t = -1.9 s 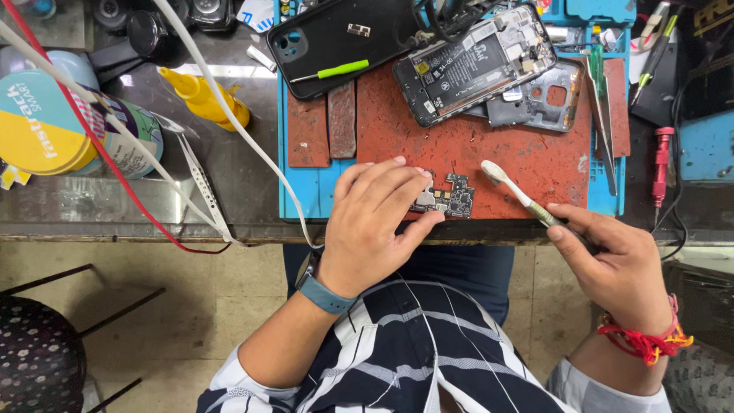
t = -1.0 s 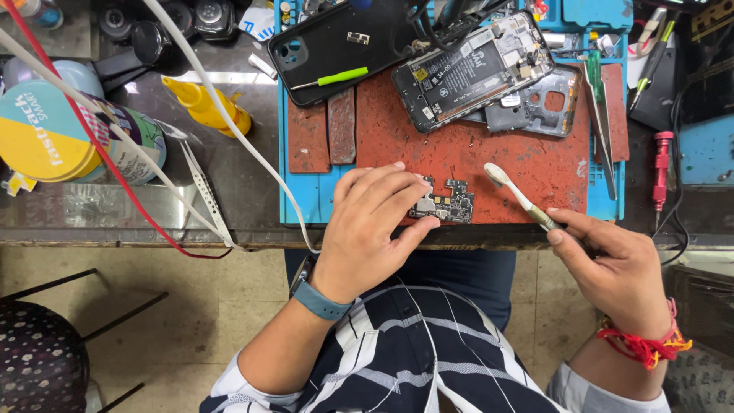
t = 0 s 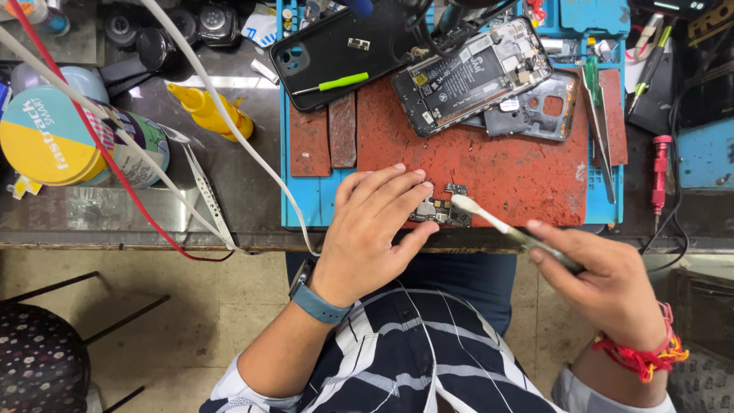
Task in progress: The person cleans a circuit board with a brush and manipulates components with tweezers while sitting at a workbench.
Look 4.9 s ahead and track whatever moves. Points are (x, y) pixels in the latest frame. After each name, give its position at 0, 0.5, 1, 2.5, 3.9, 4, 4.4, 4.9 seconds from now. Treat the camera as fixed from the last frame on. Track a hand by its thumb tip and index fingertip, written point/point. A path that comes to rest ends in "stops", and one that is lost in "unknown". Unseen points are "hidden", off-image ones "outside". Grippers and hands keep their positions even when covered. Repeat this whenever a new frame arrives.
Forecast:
white and green toothbrush: (514, 234) (487, 230) (513, 243) (478, 244) (496, 243) (483, 230) (481, 230) (480, 246)
left hand: (431, 228)/(426, 187) (431, 227)/(422, 173) (432, 229)/(423, 172) (434, 227)/(418, 176) (436, 228)/(419, 183) (436, 228)/(420, 183) stops
right hand: (536, 257)/(532, 222) (512, 264)/(493, 227) (540, 272)/(515, 239) (492, 287)/(473, 233) (505, 279)/(492, 234) (492, 270)/(478, 221) (493, 271)/(479, 226) (497, 286)/(475, 234)

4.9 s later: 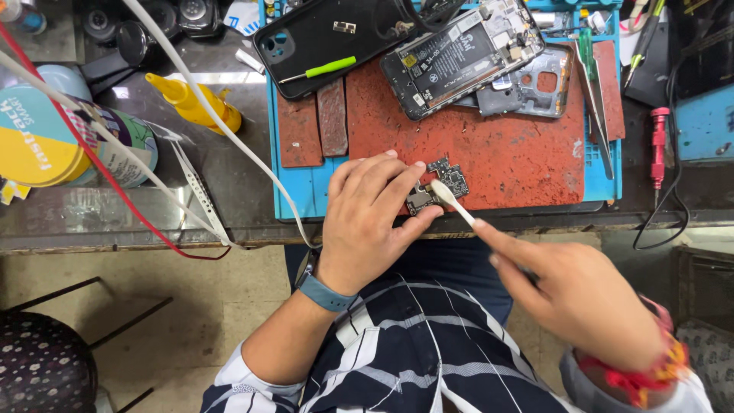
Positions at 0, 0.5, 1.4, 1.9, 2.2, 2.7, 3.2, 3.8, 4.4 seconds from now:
white and green toothbrush: (478, 228) (478, 221) (486, 207) (518, 202) (489, 222) (486, 223) (479, 207) (473, 207) (470, 214)
left hand: (436, 211)/(419, 165) (433, 211)/(417, 164) (435, 211)/(416, 164) (447, 217)/(410, 163) (446, 238)/(420, 183) (435, 226)/(427, 182) (435, 226)/(425, 177) stops
right hand: (496, 266)/(472, 216) (496, 262)/(475, 212) (496, 244)/(481, 198) (526, 238)/(523, 193) (502, 259)/(494, 214) (502, 263)/(486, 218) (490, 246)/(476, 203) (480, 245)/(467, 198) (480, 253)/(466, 207)

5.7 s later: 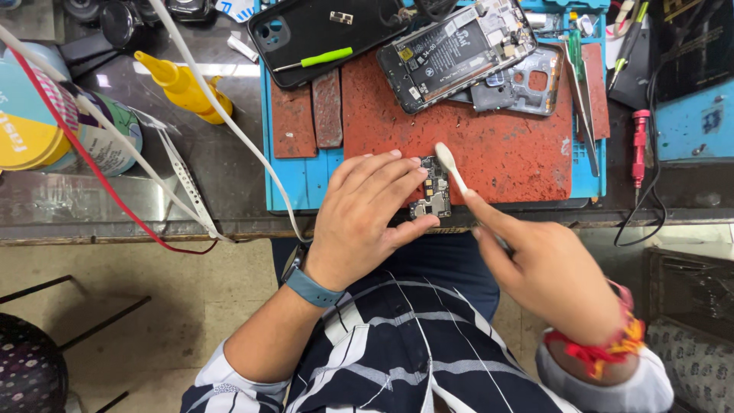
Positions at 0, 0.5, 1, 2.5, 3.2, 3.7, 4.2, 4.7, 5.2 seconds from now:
small phone circuit board: (432, 188) (433, 187) (433, 187) (427, 180) stops
white and green toothbrush: (470, 198) (477, 215) (471, 217) (454, 197) (451, 205) (450, 204) (454, 202) stops
left hand: (433, 221)/(419, 171) (436, 222)/(422, 171) (437, 220)/(418, 169) (435, 208)/(414, 162) (433, 206)/(416, 161) (432, 206)/(410, 158) (432, 205)/(410, 158) (432, 202)/(404, 151) (433, 203)/(403, 147)
right hand: (478, 239)/(468, 189) (483, 257)/(470, 208) (481, 260)/(465, 212) (467, 240)/(450, 191) (463, 247)/(445, 194) (461, 243)/(449, 197) stops

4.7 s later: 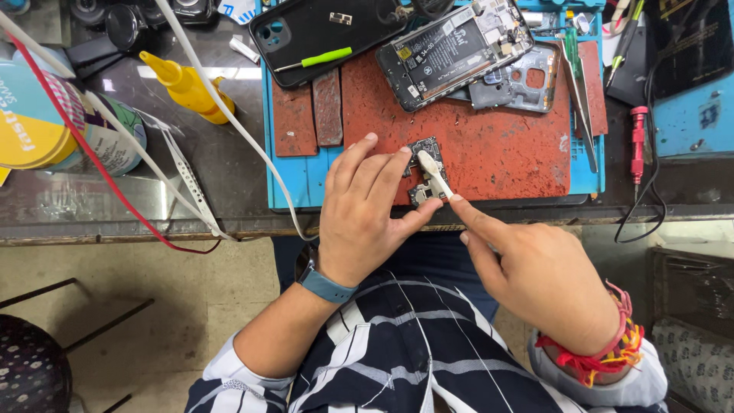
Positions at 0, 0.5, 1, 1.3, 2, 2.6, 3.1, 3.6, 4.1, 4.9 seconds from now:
white and green toothbrush: (455, 202) (458, 203) (454, 191) (454, 187) (455, 188) (504, 192) (510, 209) (475, 209) stops
left hand: (433, 199)/(405, 149) (434, 200)/(404, 145) (433, 199)/(407, 143) (434, 199)/(406, 144) (432, 201)/(408, 147) (443, 205)/(406, 141) (440, 195)/(400, 134) (412, 208)/(422, 150) (412, 204)/(415, 147) (410, 208)/(416, 153)
right hand: (467, 242)/(452, 192) (464, 243)/(453, 194) (462, 230)/(452, 187) (461, 224)/(451, 182) (465, 224)/(453, 181) (512, 227)/(507, 183) (522, 240)/(514, 200) (487, 244)/(470, 204) (503, 244)/(479, 208) (499, 242)/(477, 208)

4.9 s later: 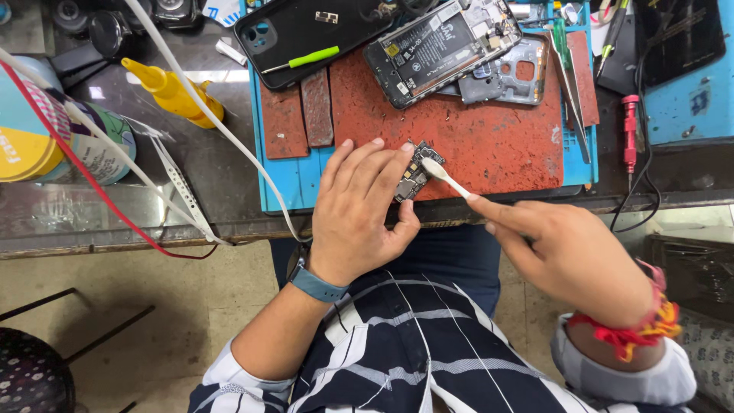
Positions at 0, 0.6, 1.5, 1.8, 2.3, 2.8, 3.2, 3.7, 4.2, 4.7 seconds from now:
white and green toothbrush: (474, 201) (467, 196) (487, 206) (464, 222) (460, 203) (473, 216) (472, 209) (459, 197) (465, 212) (458, 195)
left hand: (405, 203)/(408, 148) (410, 205)/(411, 142) (424, 206)/(426, 176) (429, 200)/(420, 167) stops
right hand: (496, 235)/(472, 201) (486, 236)/(462, 193) (503, 246)/(493, 202) (479, 257)/(462, 217) (469, 240)/(457, 200) (486, 255)/(465, 211) (486, 247)/(469, 206) (471, 241)/(455, 190) (479, 256)/(459, 204) (469, 242)/(450, 190)

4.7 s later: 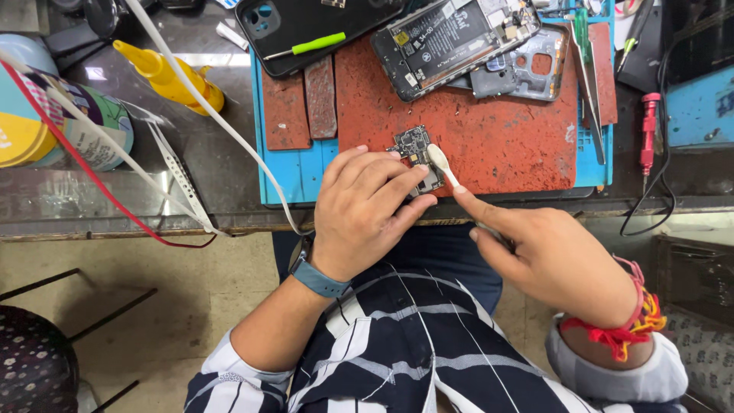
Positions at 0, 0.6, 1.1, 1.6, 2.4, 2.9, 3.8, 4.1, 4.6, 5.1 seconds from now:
small phone circuit board: (417, 159) (418, 158) (424, 160) (420, 161) (420, 161) (424, 161) (436, 169) (435, 171) (434, 172) (427, 168)
white and green toothbrush: (462, 194) (464, 211) (498, 213) (476, 206) (475, 204) (535, 129) stops
long metal tweezers: (588, 92) (588, 92) (588, 92) (588, 92) (588, 92) (588, 92) (601, 104) (623, 111) (599, 121) (644, 137)
dark green screwdriver: (583, 32) (583, 32) (583, 32) (583, 32) (583, 32) (583, 32) (583, 32) (621, 73) (578, 92) (581, 92)
left hand: (430, 198)/(422, 168) (430, 201)/(424, 170) (430, 202)/(423, 187) (429, 204)/(423, 190) (386, 171)/(381, 133) (391, 177)/(392, 138) (406, 190)/(404, 147) (418, 197)/(416, 140) (418, 196)/(420, 148) (444, 214)/(420, 161)
right hand: (471, 243)/(454, 188) (477, 260)/(457, 206) (498, 253)/(508, 184) (484, 252)/(469, 187) (483, 250)/(473, 187) (540, 173)/(558, 126) (620, 132)/(636, 109) (632, 157)/(633, 135) (597, 138)/(612, 122) (632, 163)/(646, 147)

